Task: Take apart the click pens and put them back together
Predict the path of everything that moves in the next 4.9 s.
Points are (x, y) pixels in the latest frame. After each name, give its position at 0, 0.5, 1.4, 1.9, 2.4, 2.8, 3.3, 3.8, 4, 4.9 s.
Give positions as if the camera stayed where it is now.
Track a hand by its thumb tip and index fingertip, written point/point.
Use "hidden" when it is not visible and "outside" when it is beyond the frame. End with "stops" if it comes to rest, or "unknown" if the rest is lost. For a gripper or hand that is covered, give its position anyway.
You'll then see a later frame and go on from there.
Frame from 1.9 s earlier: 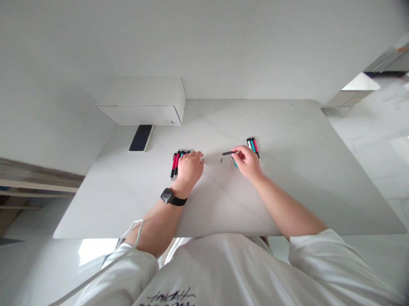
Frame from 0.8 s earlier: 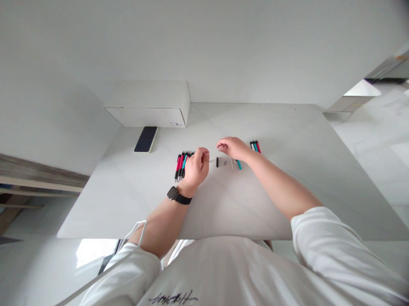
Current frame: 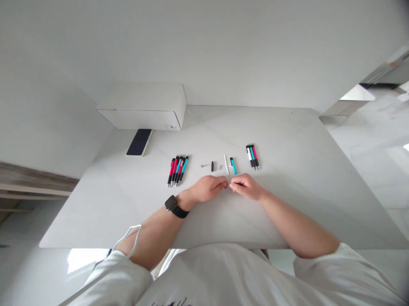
black pen grip section: (212, 167) (212, 166) (211, 166) (216, 157) (222, 165) stops
silver pen tip: (204, 166) hidden hidden (205, 160) (214, 165) stops
left hand: (223, 185)/(226, 189) (216, 173)/(217, 169) (202, 161)/(203, 162) (205, 162)/(206, 161) (214, 165)/(213, 165) stops
right hand: (231, 186)/(237, 193) (229, 187)/(234, 193) (216, 161)/(212, 164) (223, 158)/(219, 158) (230, 167)/(228, 165) (229, 168)/(226, 167) stops

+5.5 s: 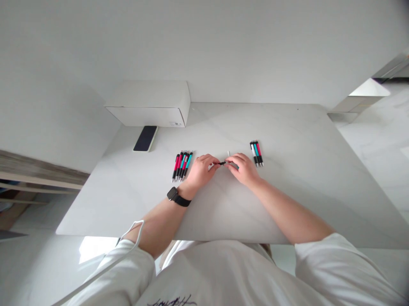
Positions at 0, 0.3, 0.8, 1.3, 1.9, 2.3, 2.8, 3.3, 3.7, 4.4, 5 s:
black pen grip section: (221, 163) (216, 157) (221, 162) (222, 162) (222, 161) (221, 161) (219, 159) (214, 154) (219, 157) stops
white ink refill: (229, 156) (229, 156) (229, 156) (229, 156) (229, 156) (229, 156) (231, 153) (225, 148) (241, 150) (240, 155) (229, 155)
small metal spring: (223, 164) (223, 164) (228, 155) (227, 158) (227, 157) hidden hidden hidden hidden hidden hidden
left hand: (218, 165)/(220, 165) (213, 160)/(216, 159) (217, 164)/(220, 164) (218, 165)/(221, 164) (218, 164)/(220, 163) (218, 165)/(220, 164) (217, 163)/(218, 162) (211, 158)/(213, 157) (217, 162)/(220, 159) (221, 166)/(224, 163) (219, 163)/(221, 161)
right hand: (228, 165)/(225, 162) (226, 164)/(223, 163) (231, 156)/(228, 155) (230, 159)/(228, 158) (230, 159)/(227, 159) (232, 156)/(228, 153) (230, 159)/(230, 158) (228, 154)/(225, 153) (241, 152)/(240, 153) (240, 157)/(239, 156) (239, 159)/(236, 149)

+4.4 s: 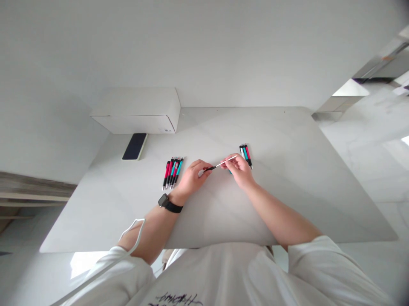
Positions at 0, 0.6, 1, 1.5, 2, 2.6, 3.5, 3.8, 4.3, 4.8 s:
black pen grip section: (210, 168) (208, 166) (208, 175) (210, 177) (210, 177) (210, 177) (210, 177) (209, 177) (208, 176) (200, 163)
teal pen barrel: (229, 172) (228, 166) (227, 164) (214, 170) (209, 162) (212, 165) (214, 167) (215, 169) (233, 156) (225, 162)
white ink refill: (226, 162) (217, 161) (218, 175) (218, 177) (218, 177) (218, 177) (218, 177) (218, 177) (218, 177) (211, 160)
left hand: (211, 171)/(213, 168) (208, 169)/(211, 166) (208, 176)/(211, 175) (209, 173)/(212, 167) (208, 168)/(211, 165) (210, 170)/(212, 167) (212, 174)/(213, 171) (215, 176)/(214, 172) (210, 177)/(211, 174) (203, 166)/(204, 165)
right hand: (228, 162)/(228, 161) (227, 164)/(224, 154) (232, 169)/(230, 162) (224, 171)/(218, 169) (225, 166)/(222, 160) (227, 164)/(224, 163) (225, 164)/(222, 159) (218, 172)/(216, 168) (235, 155)/(233, 153) (227, 163)/(226, 161)

